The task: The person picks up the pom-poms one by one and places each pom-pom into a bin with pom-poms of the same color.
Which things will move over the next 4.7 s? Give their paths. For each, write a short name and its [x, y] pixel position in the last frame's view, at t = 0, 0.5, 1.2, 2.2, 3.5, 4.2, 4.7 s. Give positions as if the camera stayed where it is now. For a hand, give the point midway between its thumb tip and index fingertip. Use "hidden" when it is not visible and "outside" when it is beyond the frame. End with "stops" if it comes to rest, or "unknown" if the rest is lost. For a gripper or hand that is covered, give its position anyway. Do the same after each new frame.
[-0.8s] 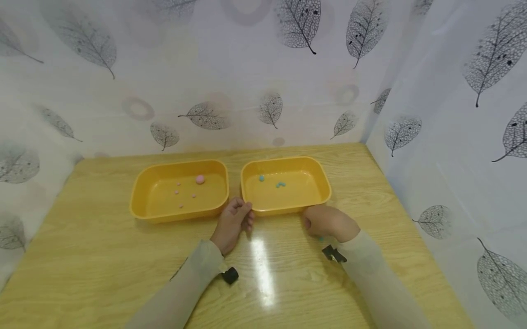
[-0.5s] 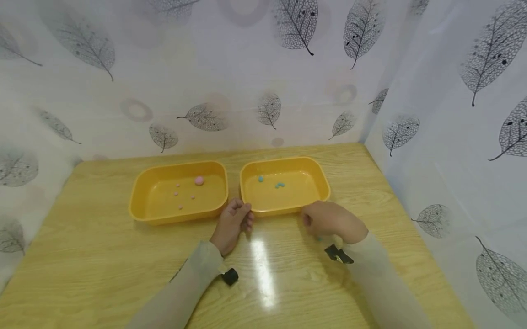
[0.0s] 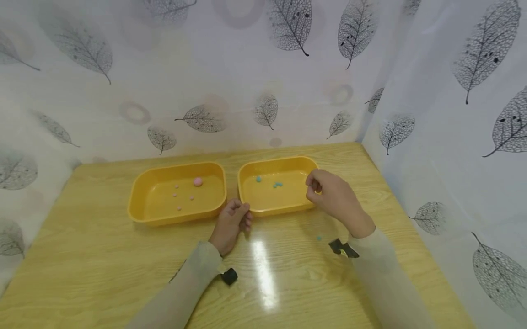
right hand: [310, 189] [310, 183] [302, 183] [285, 173] [295, 178] [304, 197] [304, 217]

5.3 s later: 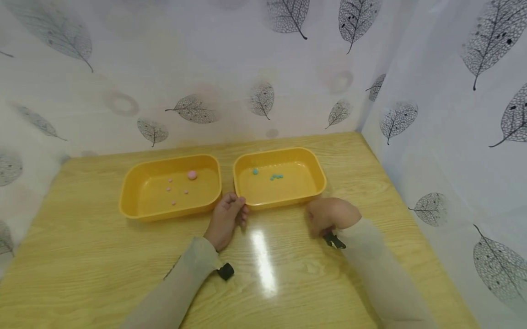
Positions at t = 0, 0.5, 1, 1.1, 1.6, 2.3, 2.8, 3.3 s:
right hand: [320, 230] [314, 226] [298, 203] [298, 192] [298, 182] [298, 181] [288, 157] [279, 162]

